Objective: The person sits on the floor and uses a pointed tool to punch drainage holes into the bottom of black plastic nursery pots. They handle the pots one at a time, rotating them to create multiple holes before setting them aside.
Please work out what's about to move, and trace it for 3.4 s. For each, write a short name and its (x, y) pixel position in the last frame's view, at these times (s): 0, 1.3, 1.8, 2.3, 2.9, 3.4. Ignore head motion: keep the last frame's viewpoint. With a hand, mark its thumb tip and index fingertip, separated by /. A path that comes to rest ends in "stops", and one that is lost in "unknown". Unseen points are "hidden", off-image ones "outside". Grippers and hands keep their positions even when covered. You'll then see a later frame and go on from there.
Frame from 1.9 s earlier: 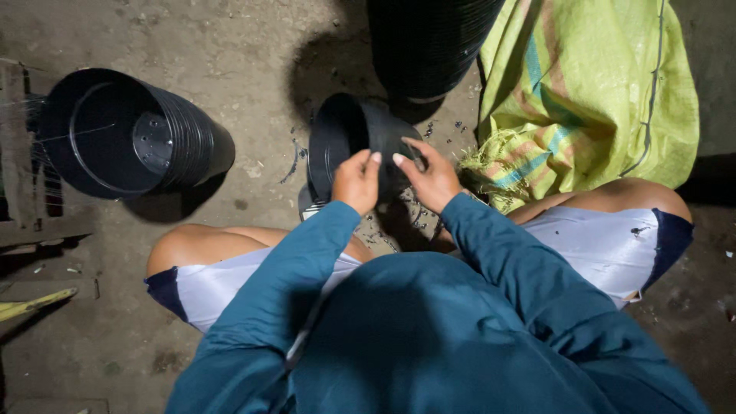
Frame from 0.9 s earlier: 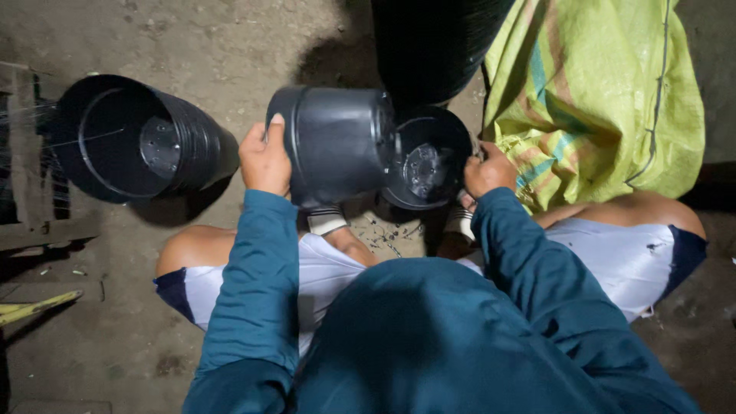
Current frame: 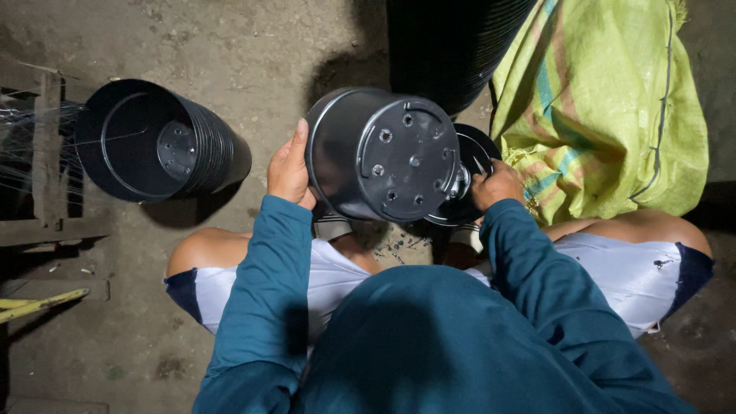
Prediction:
black plastic nursery pot: (379, 155) (390, 222) (390, 226) (373, 209) (374, 212) (360, 193)
small pointed metal blade: (481, 169) (474, 220) (479, 231) (465, 247) (474, 220) (553, 170)
left hand: (298, 124)/(326, 124) (349, 167)/(357, 178) (346, 177)/(351, 181) (317, 195)/(312, 187) (311, 205)/(313, 198) (280, 184)/(298, 179)
right hand: (479, 175)/(496, 159) (504, 240)/(478, 210) (485, 246)/(488, 246) (471, 242)/(462, 266) (453, 231)/(459, 219) (530, 170)/(525, 175)

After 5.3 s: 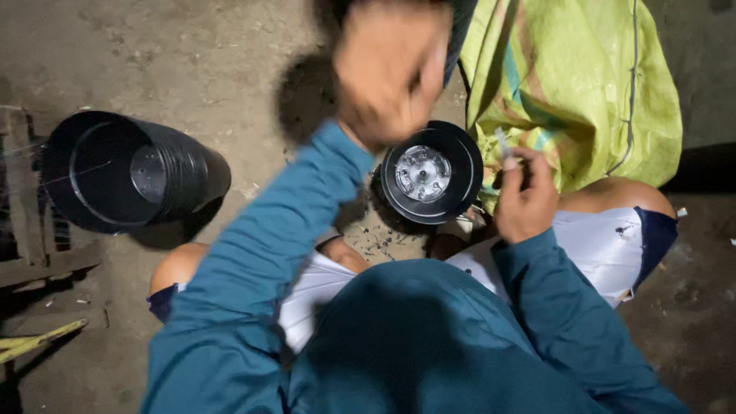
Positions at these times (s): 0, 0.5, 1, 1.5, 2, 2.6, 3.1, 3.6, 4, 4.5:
black plastic nursery pot: (430, 171) (435, 169) (433, 153) (410, 162) (377, 210) (373, 217) (374, 217) (360, 206) stops
small pointed metal blade: (505, 147) (513, 147) (503, 150) (508, 145) (458, 176) (404, 197) (440, 215) (425, 242) (447, 211) (428, 205)
right hand: (506, 163)/(504, 157) (518, 159)/(513, 154) (510, 161)/(506, 156) (513, 158)/(510, 152) (473, 186)/(470, 171) (451, 211)/(413, 187) (443, 223)/(444, 212) (436, 245)/(422, 262) (437, 227)/(431, 220) (421, 206)/(421, 200)

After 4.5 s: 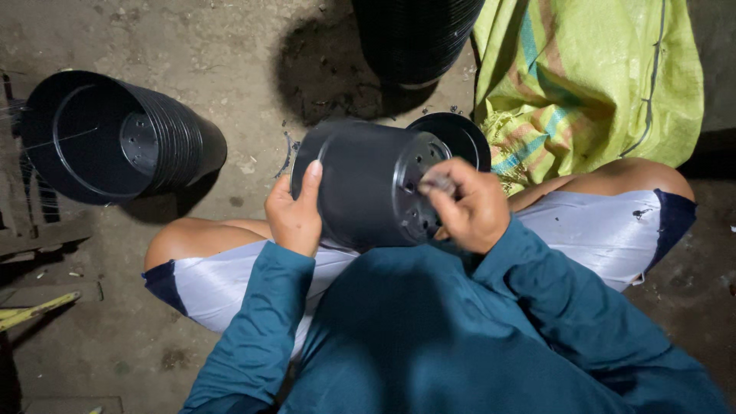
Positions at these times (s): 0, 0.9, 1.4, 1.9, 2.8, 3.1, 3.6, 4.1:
black plastic nursery pot: (373, 184) (376, 192) (377, 194) (371, 189) (357, 182) (356, 180) (364, 188) (346, 171)
small pointed metal blade: (442, 184) (446, 166) (461, 190) (462, 184) (447, 199) (471, 194) (466, 180) (461, 165)
left hand: (314, 166)/(317, 176) (311, 166)/(322, 170) (316, 174)/(322, 174) (305, 183)/(310, 176) (298, 221)/(285, 194) (293, 211)/(288, 188) (287, 194)/(300, 186) (259, 178)/(284, 171)
right hand: (435, 185)/(435, 179) (491, 181)/(454, 154) (478, 197)/(474, 192) (476, 201)/(472, 196) (454, 205)/(440, 223) (444, 207)/(452, 185) (483, 143)/(477, 147) (478, 171)/(476, 161)

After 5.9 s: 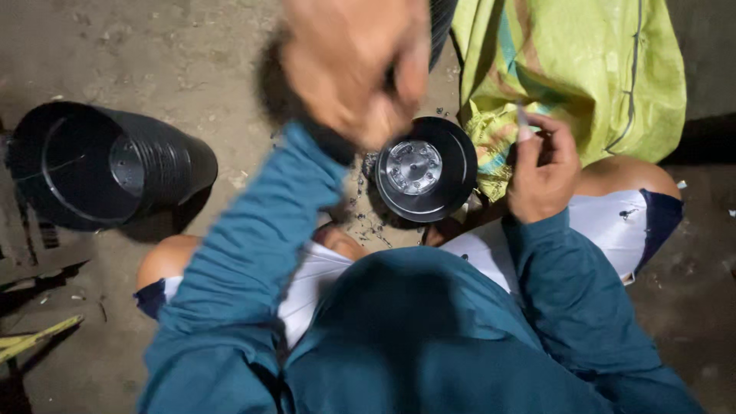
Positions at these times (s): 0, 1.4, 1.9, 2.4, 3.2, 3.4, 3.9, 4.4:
black plastic nursery pot: (424, 168) (383, 148) (364, 203) (364, 206) (354, 205) (334, 189) (318, 166) (330, 191)
small pointed metal blade: (523, 121) (517, 119) (438, 164) (399, 168) (412, 220) (400, 229) (427, 202) hidden
left hand: (431, 87)/(424, 83) (336, 114)/(319, 133) (333, 137)/(325, 160) (347, 140)/(328, 165) (307, 149)/(282, 180) (283, 162)/(263, 181) (263, 166)/(252, 183) (273, 164)/(264, 179)
right hand: (521, 130)/(520, 126) (519, 130)/(521, 118) (453, 172)/(447, 153) (447, 183)/(410, 158) (423, 227)/(415, 230) (411, 233)/(397, 252) (402, 215)/(403, 200) (416, 167)/(414, 169)

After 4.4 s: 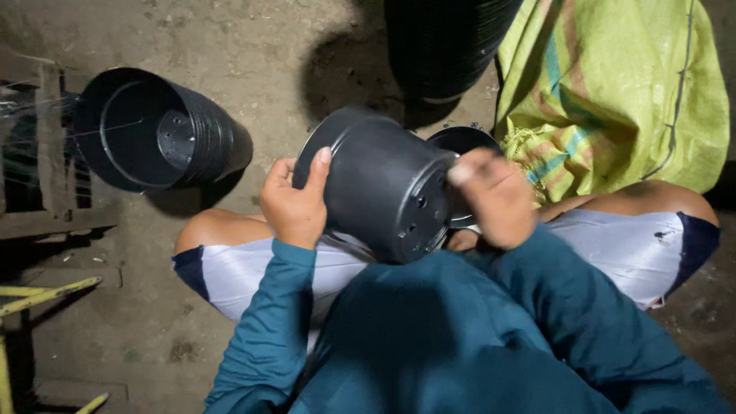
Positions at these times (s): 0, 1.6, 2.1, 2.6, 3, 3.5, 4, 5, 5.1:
black plastic nursery pot: (462, 155) (462, 155) (457, 176) (467, 152) (410, 165) (409, 196) (407, 201) (397, 200) (399, 202)
small pointed metal blade: hidden (597, 148) (588, 150) (584, 150) (576, 149) (488, 166) (491, 177) (484, 231) (491, 218)
left hand: (322, 154)/(309, 168) (545, 114)/(542, 62) (447, 227)/(441, 224) (463, 200)/(460, 198) (373, 112)/(359, 130) (376, 132)/(371, 150) (381, 138)/(369, 156) (357, 161)/(344, 168) (357, 159)/(343, 168)
right hand: (460, 172)/(457, 175) (576, 141)/(583, 131) (566, 141)/(571, 131) (563, 140)/(571, 128) (557, 141)/(565, 129) (506, 179)/(501, 159) (521, 202)/(498, 167) (495, 230)/(480, 246) (504, 229)/(498, 232)

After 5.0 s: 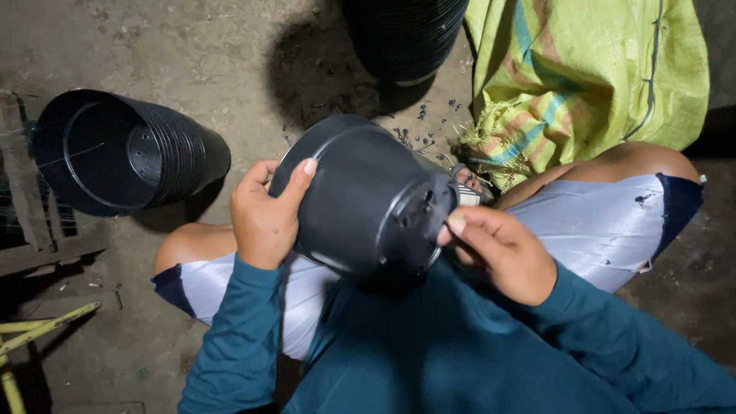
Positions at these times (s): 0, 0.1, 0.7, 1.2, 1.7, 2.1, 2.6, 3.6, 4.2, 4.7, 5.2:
black plastic nursery pot: (363, 195) (366, 198) (372, 199) (380, 196) (371, 197) (372, 199) (365, 199) (365, 192) (244, 123) hidden hidden
small pointed metal blade: (449, 219) (454, 204) (448, 209) (488, 179) (460, 177) (449, 180) (448, 209) (543, 108) (453, 176) (461, 157) (501, 123)
left hand: (309, 163)/(300, 171) (310, 161)/(300, 171) (328, 158)/(315, 170) (330, 149)/(324, 164) (313, 151)/(317, 165) (319, 153)/(320, 168) (308, 161)/(303, 173) (297, 153)/(306, 167) (142, 142)/(158, 159) unknown
right hand: (459, 217)/(448, 235) (467, 215)/(463, 217) (494, 239)/(465, 196) (507, 200)/(501, 168) (480, 189)/(475, 169) (488, 204)/(460, 169) (458, 212)/(449, 234) (514, 121)/(512, 140) (459, 171)/(454, 171) (452, 165)/(452, 165) (486, 138)/(487, 131)

